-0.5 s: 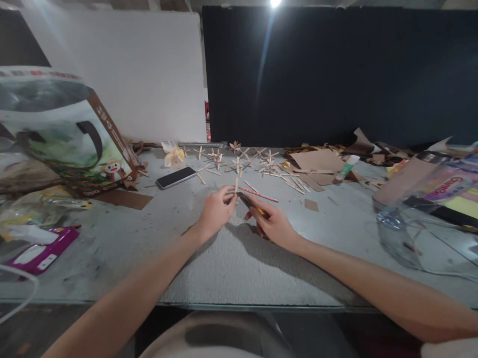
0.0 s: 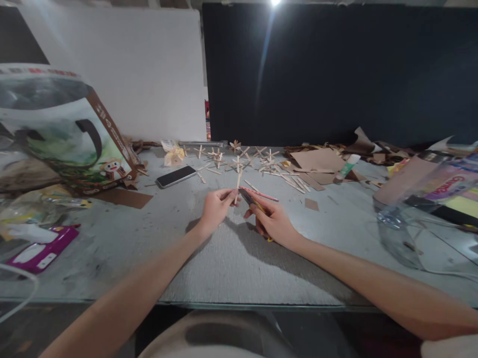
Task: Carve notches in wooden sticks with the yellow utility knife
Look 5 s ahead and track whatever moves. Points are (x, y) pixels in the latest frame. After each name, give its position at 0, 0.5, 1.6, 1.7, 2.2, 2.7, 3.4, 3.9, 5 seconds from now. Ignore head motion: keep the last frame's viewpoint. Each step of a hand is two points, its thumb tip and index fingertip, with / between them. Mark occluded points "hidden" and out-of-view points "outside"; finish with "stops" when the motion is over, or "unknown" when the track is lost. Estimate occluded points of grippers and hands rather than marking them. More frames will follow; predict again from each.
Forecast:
yellow and black utility knife: (255, 211) (255, 211) (260, 214) (260, 214) (255, 205) (260, 201) (260, 198) (263, 200) (255, 200)
left hand: (240, 190)/(240, 198) (240, 188)/(238, 199) (240, 186)/(238, 198) (240, 186)/(239, 197) (242, 193)/(240, 193) (245, 201)/(241, 190) stops
right hand: (250, 205)/(243, 191) (250, 204)/(243, 190) (251, 202)/(242, 190) (252, 201)/(244, 189) (254, 207)/(243, 195) (253, 209)/(242, 198) (258, 199)/(251, 188) (256, 198)/(249, 185) (251, 203)/(242, 195)

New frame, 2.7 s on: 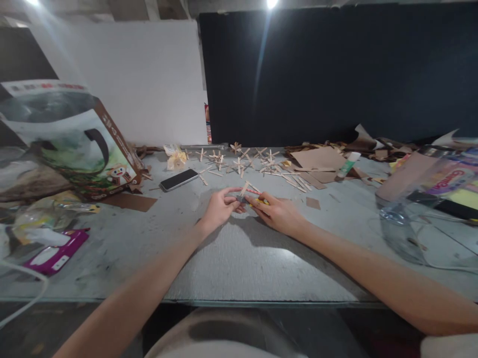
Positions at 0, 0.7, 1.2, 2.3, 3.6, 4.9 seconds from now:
yellow and black utility knife: (261, 201) (261, 198) (264, 200) (256, 200) (266, 195) (251, 212)
small wooden stick: (242, 193) (242, 193) (241, 189) (240, 190) (238, 196) (238, 221)
left hand: (246, 201)/(243, 191) (246, 202)/(239, 198) (243, 196)/(235, 198) (243, 199)/(237, 199) (233, 196)/(235, 199) (235, 214)/(236, 217)
right hand: (255, 209)/(243, 199) (259, 200)/(252, 189) (257, 198)/(250, 186) (252, 203)/(244, 196) (260, 193)/(254, 189) (249, 215)/(241, 212)

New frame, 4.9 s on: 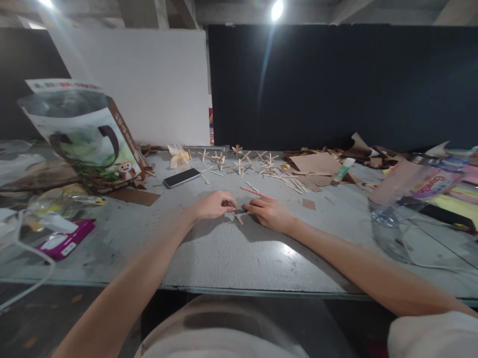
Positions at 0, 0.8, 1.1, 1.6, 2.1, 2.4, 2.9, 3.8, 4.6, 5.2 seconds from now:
yellow and black utility knife: (250, 210) (251, 213) (253, 214) (253, 218) (255, 220) (257, 222) (256, 222) (255, 207) stops
small wooden stick: (238, 217) (239, 219) (240, 220) (241, 224) (241, 223) (241, 223) (236, 213) (239, 203) (240, 205) (241, 207)
left hand: (235, 210)/(236, 214) (238, 214)/(237, 216) (238, 215)/(236, 217) (237, 218)/(236, 219) (238, 219)/(235, 220) (237, 219)/(234, 220) (231, 210)/(231, 211) (233, 199)/(235, 198) stops
right hand: (248, 212)/(241, 210) (250, 214)/(243, 214) (250, 215)/(243, 215) (251, 218)/(245, 219) (253, 220)/(247, 221) (255, 223)/(248, 224) (255, 222)/(244, 220) (252, 207)/(249, 206) stops

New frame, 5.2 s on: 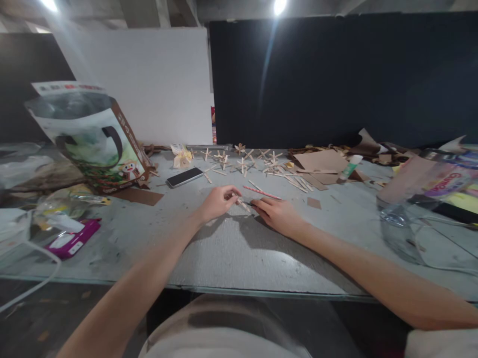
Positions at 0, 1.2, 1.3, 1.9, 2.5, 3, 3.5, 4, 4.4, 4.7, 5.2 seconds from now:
yellow and black utility knife: (258, 209) (253, 210) (254, 209) (254, 209) (263, 203) (263, 203) (262, 218) stops
small wooden stick: (244, 206) (242, 207) (242, 206) (241, 204) (247, 193) stops
left hand: (238, 197)/(241, 198) (237, 199)/(246, 197) (236, 200)/(245, 197) (240, 198)/(248, 195) (243, 191)/(247, 190) (247, 198)/(252, 189) (244, 194)/(247, 191) (245, 192)/(246, 193) (242, 195)/(248, 193) (246, 192)/(248, 195) (245, 192)/(246, 195)
right hand: (255, 209)/(250, 206) (260, 214)/(251, 209) (260, 215)/(251, 210) (261, 215)/(250, 209) (258, 201)/(250, 198) (258, 200)/(249, 197) (252, 206)/(244, 198) (250, 208)/(243, 197) (250, 207)/(243, 203) stops

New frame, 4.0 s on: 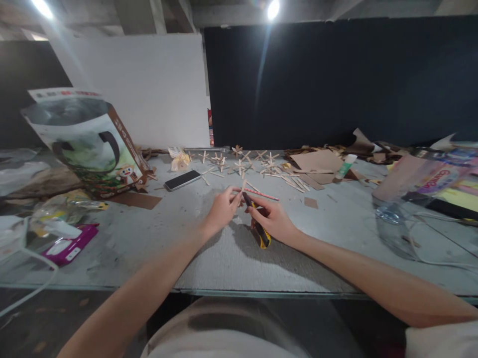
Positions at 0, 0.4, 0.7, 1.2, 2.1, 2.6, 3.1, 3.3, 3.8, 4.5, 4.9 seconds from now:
left hand: (242, 194)/(244, 194) (239, 197)/(246, 195) (243, 194)/(245, 196) (242, 194)/(244, 197) (246, 192)/(242, 197) (246, 194)/(244, 198) (242, 194)/(241, 200) (242, 193)/(241, 200) (244, 191)/(242, 199) (243, 189)/(241, 206) (244, 189)/(240, 204)
right hand: (247, 209)/(241, 199) (248, 209)/(241, 205) (248, 209)/(241, 203) (248, 209)/(241, 203) (248, 207)/(242, 201) (247, 209)/(244, 210) (247, 210)/(241, 205) (247, 210)/(241, 206) (246, 209)/(246, 212) stops

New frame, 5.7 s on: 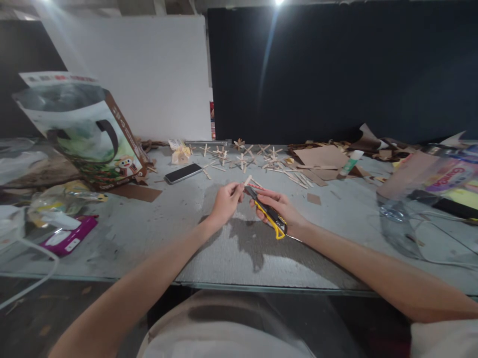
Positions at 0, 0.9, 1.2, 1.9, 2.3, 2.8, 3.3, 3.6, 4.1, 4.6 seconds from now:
yellow and black utility knife: (267, 212) (268, 210) (267, 210) (262, 213) (266, 217) (258, 211) (256, 211) (254, 213) (256, 208) (261, 202)
small wooden stick: (246, 183) (245, 183) (245, 184) (245, 184) (234, 187) (242, 210) (243, 211) (241, 211) (243, 208) (246, 201)
left hand: (247, 182)/(241, 198) (244, 182)/(241, 199) (244, 183)/(240, 198) (239, 183)/(237, 197) (227, 186)/(227, 193) (241, 208)/(233, 210) (244, 210)/(234, 211) (243, 210)/(233, 214) (243, 201)/(238, 202) (241, 198)/(239, 196)
right hand: (256, 197)/(252, 199) (257, 196)/(251, 195) (257, 196)/(252, 195) (252, 199)/(249, 200) (252, 200)/(249, 204) (259, 210)/(252, 209) (256, 213)/(251, 211) (258, 214)/(250, 211) (253, 208)/(248, 210) (257, 200)/(253, 203)

